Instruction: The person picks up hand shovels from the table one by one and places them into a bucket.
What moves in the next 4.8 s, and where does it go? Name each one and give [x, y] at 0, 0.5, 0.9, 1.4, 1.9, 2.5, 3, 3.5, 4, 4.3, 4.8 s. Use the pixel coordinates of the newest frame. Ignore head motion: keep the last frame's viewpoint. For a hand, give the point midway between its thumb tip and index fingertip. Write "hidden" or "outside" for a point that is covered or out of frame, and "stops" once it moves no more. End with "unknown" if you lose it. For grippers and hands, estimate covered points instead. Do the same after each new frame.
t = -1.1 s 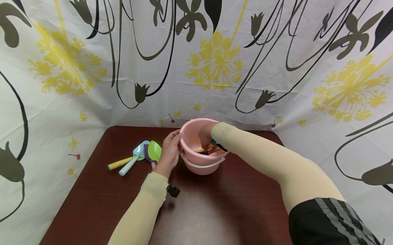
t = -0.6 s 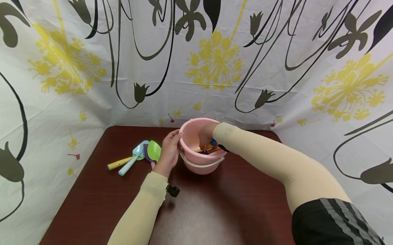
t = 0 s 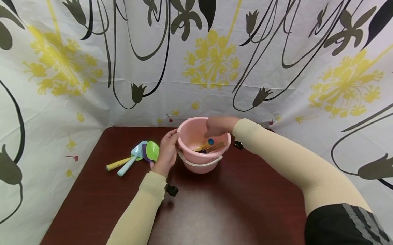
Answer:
left hand: [184, 130] [184, 130] [184, 130] [184, 130] [184, 130] [184, 130] [180, 131] [170, 155] [167, 165] [167, 167] [167, 169]
right hand: [212, 136] [220, 131] [232, 126] [232, 130] stops

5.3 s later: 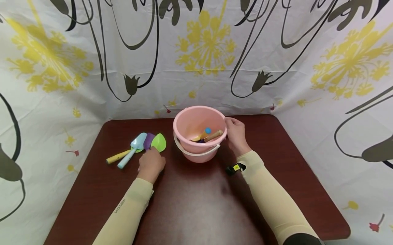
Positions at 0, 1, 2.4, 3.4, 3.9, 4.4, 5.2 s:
green shovel with yellow handle and blue tip: [158, 145] [160, 145] [161, 124] [188, 120] [194, 122] [198, 125] [202, 126]
left hand: [160, 156] [159, 152] [152, 131] [180, 123] [188, 124] [193, 124] [198, 125]

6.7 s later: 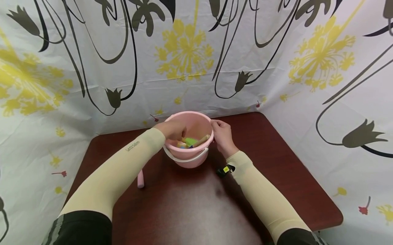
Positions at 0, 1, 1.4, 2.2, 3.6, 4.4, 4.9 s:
purple shovel with pink handle: [141, 177] [141, 177] [141, 177] [141, 177] [138, 161] [139, 158] [140, 158]
left hand: [186, 139] [187, 134] [188, 123] [145, 144] [141, 171] [139, 170] [139, 169]

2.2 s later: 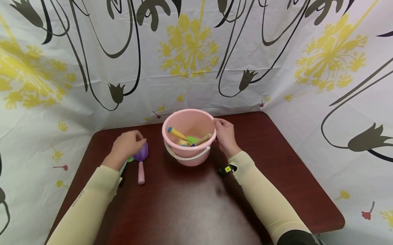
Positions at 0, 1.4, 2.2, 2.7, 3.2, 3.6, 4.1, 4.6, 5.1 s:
purple shovel with pink handle: [141, 161] [140, 159] [142, 156] [143, 156] [139, 150] [137, 141] [139, 132] [155, 126] [176, 123]
left hand: [147, 141] [143, 168] [140, 166] [140, 166] [136, 160] [134, 150] [136, 141] [151, 135] [170, 131]

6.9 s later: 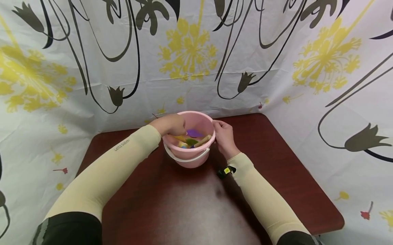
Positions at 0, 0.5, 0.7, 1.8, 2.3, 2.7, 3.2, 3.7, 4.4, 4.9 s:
purple shovel with pink handle: [190, 133] [193, 137] [194, 138] [195, 141] [195, 142] [194, 142] [193, 142] [194, 142] [190, 143] [190, 143]
left hand: [187, 133] [191, 137] [192, 138] [192, 142] [193, 144] [191, 145] [191, 145] [191, 144] [190, 137] [184, 128]

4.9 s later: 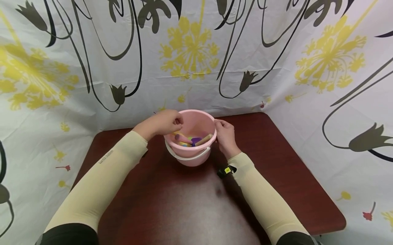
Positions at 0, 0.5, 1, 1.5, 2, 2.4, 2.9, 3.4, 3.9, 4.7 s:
light blue shovel: [134, 149] [134, 149] [134, 149] [134, 149] [134, 149] [129, 154] [128, 155] [126, 155] [122, 154] [121, 150]
left hand: [186, 126] [172, 126] [149, 133] [131, 150] [128, 162] [130, 164] [129, 163] [127, 163] [126, 162] [123, 156]

